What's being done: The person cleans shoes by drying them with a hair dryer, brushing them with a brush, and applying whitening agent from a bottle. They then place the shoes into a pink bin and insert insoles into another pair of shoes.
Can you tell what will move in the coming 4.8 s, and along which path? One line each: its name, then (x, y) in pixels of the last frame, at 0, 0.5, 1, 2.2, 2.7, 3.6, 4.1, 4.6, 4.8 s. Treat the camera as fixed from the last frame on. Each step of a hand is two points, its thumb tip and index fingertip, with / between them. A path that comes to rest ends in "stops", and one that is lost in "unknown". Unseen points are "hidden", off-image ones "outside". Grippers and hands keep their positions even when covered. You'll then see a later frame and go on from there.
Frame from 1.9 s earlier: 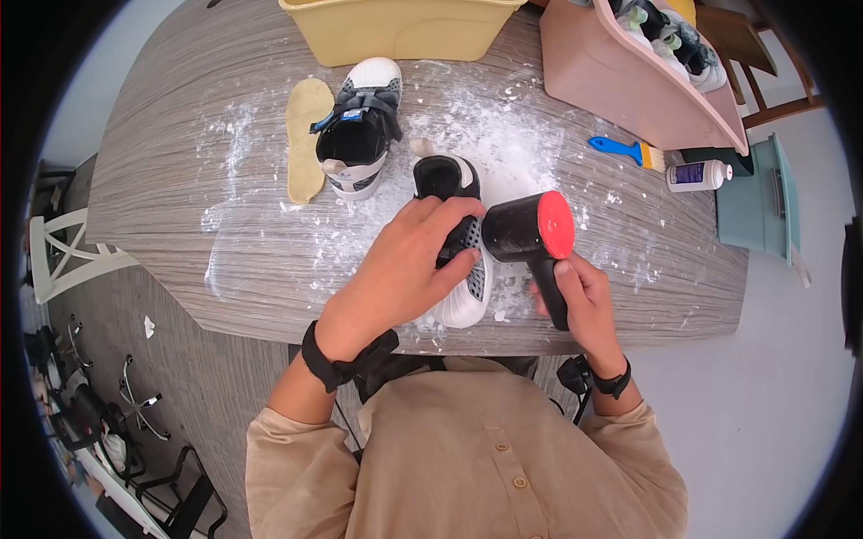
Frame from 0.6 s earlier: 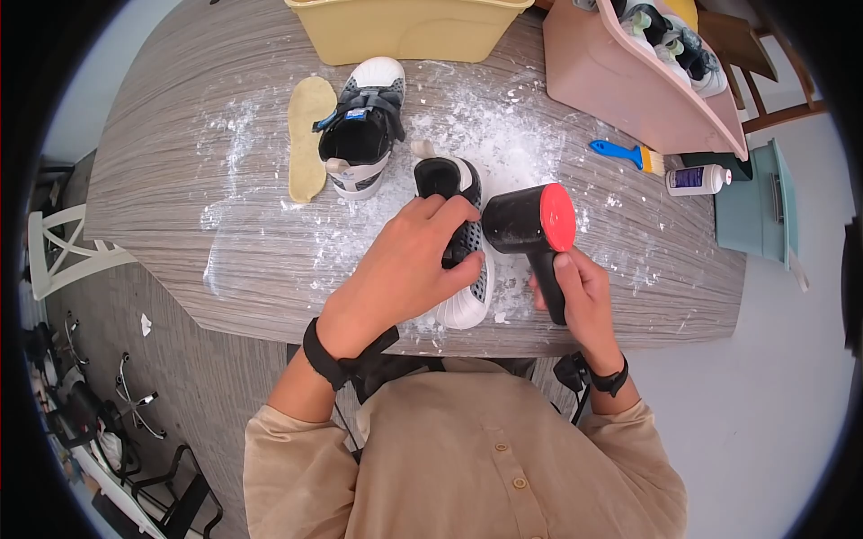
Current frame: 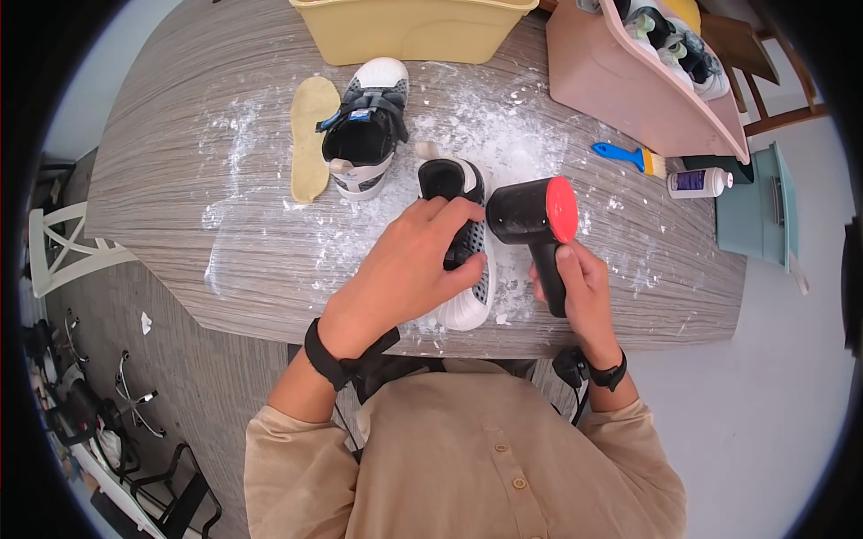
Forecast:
black and red hair dryer: (534, 220) (535, 237) (534, 227) (533, 178) (529, 154) (529, 158) (534, 170) (536, 188) (536, 200)
right hand: (561, 246)/(536, 242) (560, 261)/(537, 253) (560, 253)/(537, 247) (560, 203)/(535, 208) (558, 175)/(536, 193) (559, 178)/(546, 207) (562, 195)/(543, 209) (561, 216)/(543, 219) (560, 231)/(541, 229)

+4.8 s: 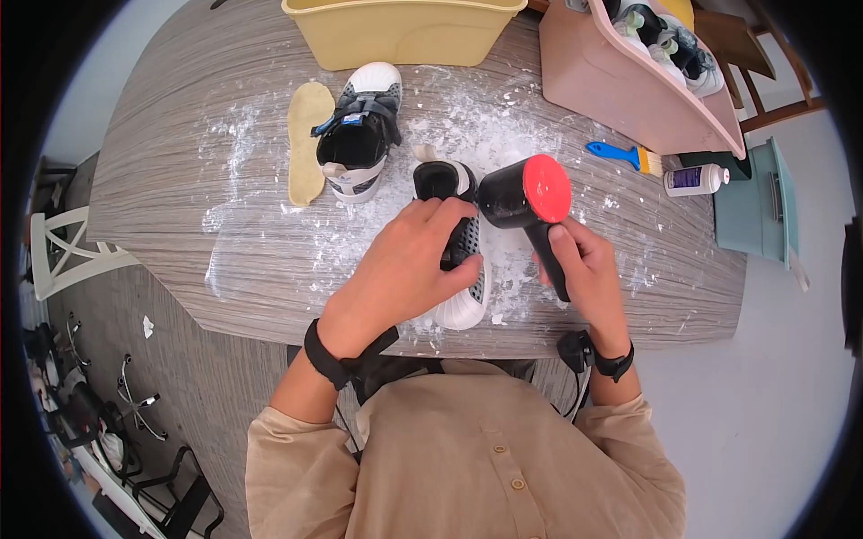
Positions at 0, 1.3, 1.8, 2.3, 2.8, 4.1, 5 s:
black and red hair dryer: (529, 199) (537, 236) (538, 230) (539, 200) (532, 168) (532, 220) (537, 225)
right hand: (552, 230)/(534, 229) (570, 263)/(545, 262) (568, 257)/(546, 257) (565, 228)/(542, 228) (563, 189)/(541, 205) (560, 244)/(541, 249) (563, 253)/(543, 246)

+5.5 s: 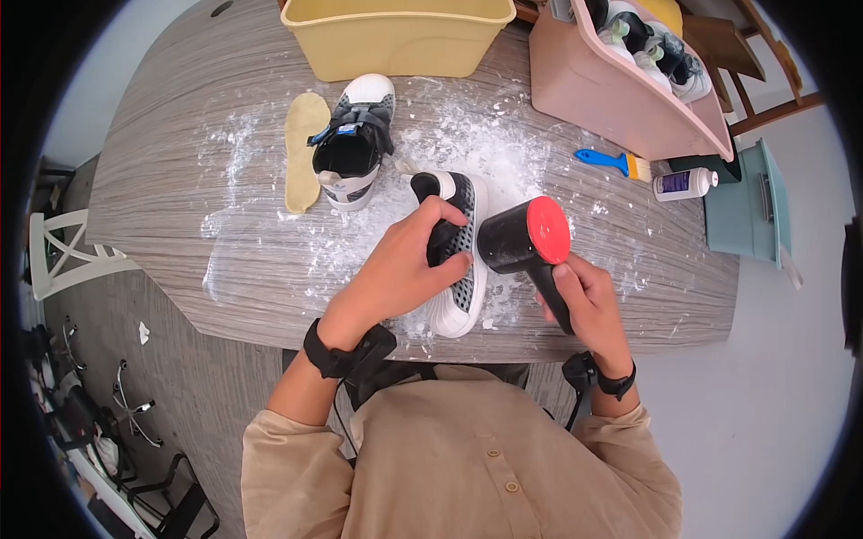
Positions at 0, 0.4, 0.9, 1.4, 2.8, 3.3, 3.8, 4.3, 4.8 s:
black and red hair dryer: (527, 243) (530, 257) (530, 287) (526, 311) (539, 216) (576, 231) (580, 259) (596, 255) (620, 241)
black and white sneaker: (454, 253) (456, 253) (455, 255) (453, 254) (468, 253) (466, 230) (487, 245) (523, 249) (550, 273)
left hand: (461, 260)/(455, 225) (464, 260)/(457, 226) (464, 261)/(457, 225) (467, 260)/(456, 224) (463, 261)/(462, 225) (453, 255)/(461, 228) (481, 224)/(459, 234) (496, 280)/(494, 269) (495, 322)/(516, 309)
right hand: (555, 266)/(535, 264) (558, 280)/(538, 275) (556, 315)/(542, 297) (549, 340)/(539, 318) (561, 238)/(542, 236) (593, 251)/(562, 259) (583, 287)/(560, 275) (602, 276)/(571, 282) (630, 255)/(600, 272)

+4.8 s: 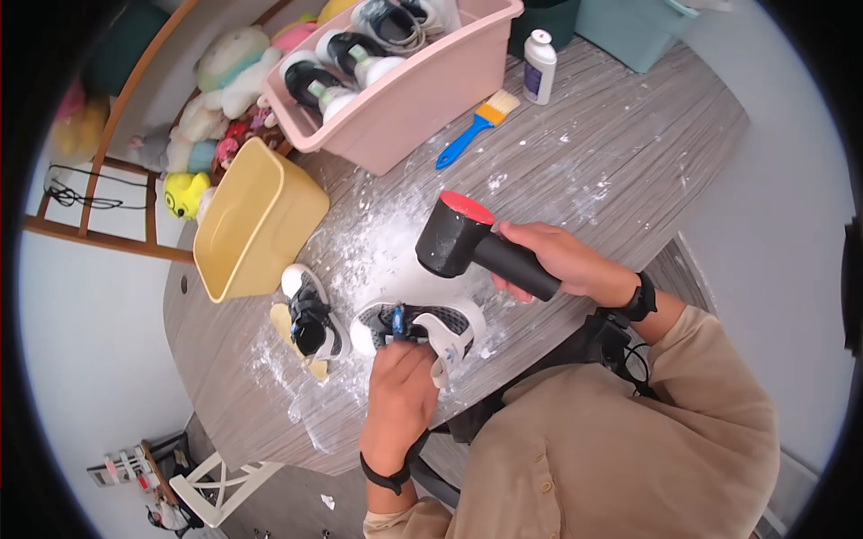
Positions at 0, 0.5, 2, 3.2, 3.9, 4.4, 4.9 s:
black and red hair dryer: (464, 240) (607, 90) (573, 65) stops
black and white sneaker: (418, 330) (449, 245) (529, 174) stops
black and white sneaker: (311, 315) (311, 315) (311, 315) (367, 272) (381, 279) (387, 285) (408, 291)
blue-handled brush: (477, 128) (477, 128) (477, 128) (401, 160) (433, 203) (431, 220) (453, 200)
left hand: (434, 376)/(436, 360) (470, 302)/(474, 285) (474, 252)/(470, 222) (346, 297)/(344, 265) (362, 295)/(363, 273) (368, 300)/(362, 271) (400, 310)/(377, 268)
right hand: (503, 224)/(496, 262) (625, 121)/(630, 98) (558, 123)/(548, 97) (419, 162)/(414, 151) (442, 150)/(416, 163) (445, 173)/(414, 186) (446, 185)/(439, 192)

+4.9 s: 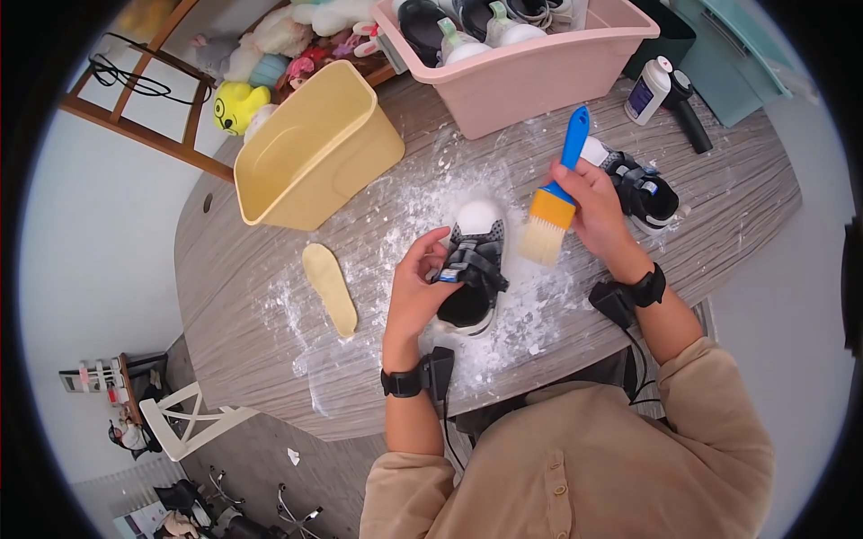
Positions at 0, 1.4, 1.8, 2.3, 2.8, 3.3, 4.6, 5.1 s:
black and white sneaker: (473, 265) (483, 263) (475, 257) (476, 254) (478, 253) (444, 246) (408, 243) (405, 242)
blue-handled brush: (561, 186) (521, 254) (565, 185) (550, 165) (530, 207) (521, 192) (457, 243) (463, 296)
left hand: (465, 283)/(450, 233) (472, 272)/(467, 241) (450, 257)/(453, 238) (449, 259)/(459, 241) (443, 257)/(455, 239) (408, 247)/(416, 233) (371, 249)/(376, 235) (368, 253)/(371, 238)
right hand: (557, 169)/(546, 174) (503, 272)/(509, 261) (572, 145)/(541, 174) (534, 163)/(524, 169) (523, 197)/(514, 205) (509, 192)/(491, 201) (453, 268)/(434, 257) (472, 319)/(449, 312)

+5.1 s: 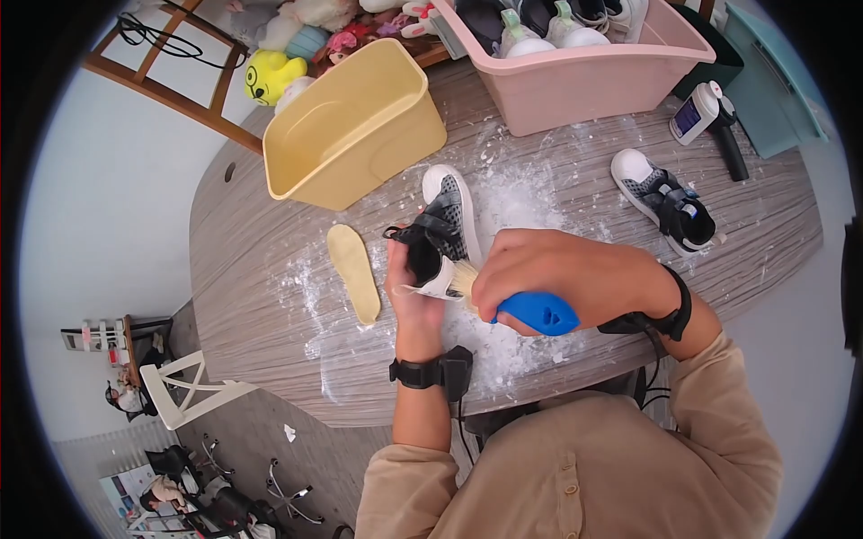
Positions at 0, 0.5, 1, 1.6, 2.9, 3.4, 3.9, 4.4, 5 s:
black and white sneaker: (441, 234) (445, 234) (444, 235) (457, 244) (465, 251) (467, 249) (467, 253) (468, 261) (456, 248)
blue-handled brush: (510, 302) (526, 299) (525, 259) (554, 197) (528, 183) (550, 150) (545, 169) (545, 166) (552, 154)
left hand: (401, 241)/(405, 226) (403, 240)/(406, 225) (406, 238)/(411, 223) (417, 238)/(429, 218) (423, 236)/(435, 228) (424, 235)/(435, 230) (424, 238)/(437, 233) (425, 240)/(443, 237) (415, 236)/(429, 228)
right hand: (515, 326)/(493, 317) (522, 322)/(503, 312) (526, 277)/(508, 268) (540, 224)/(521, 213) (521, 207)/(520, 198) (526, 182)/(528, 175) (528, 185)/(527, 175) (534, 183)/(532, 176) (527, 193)/(525, 188)

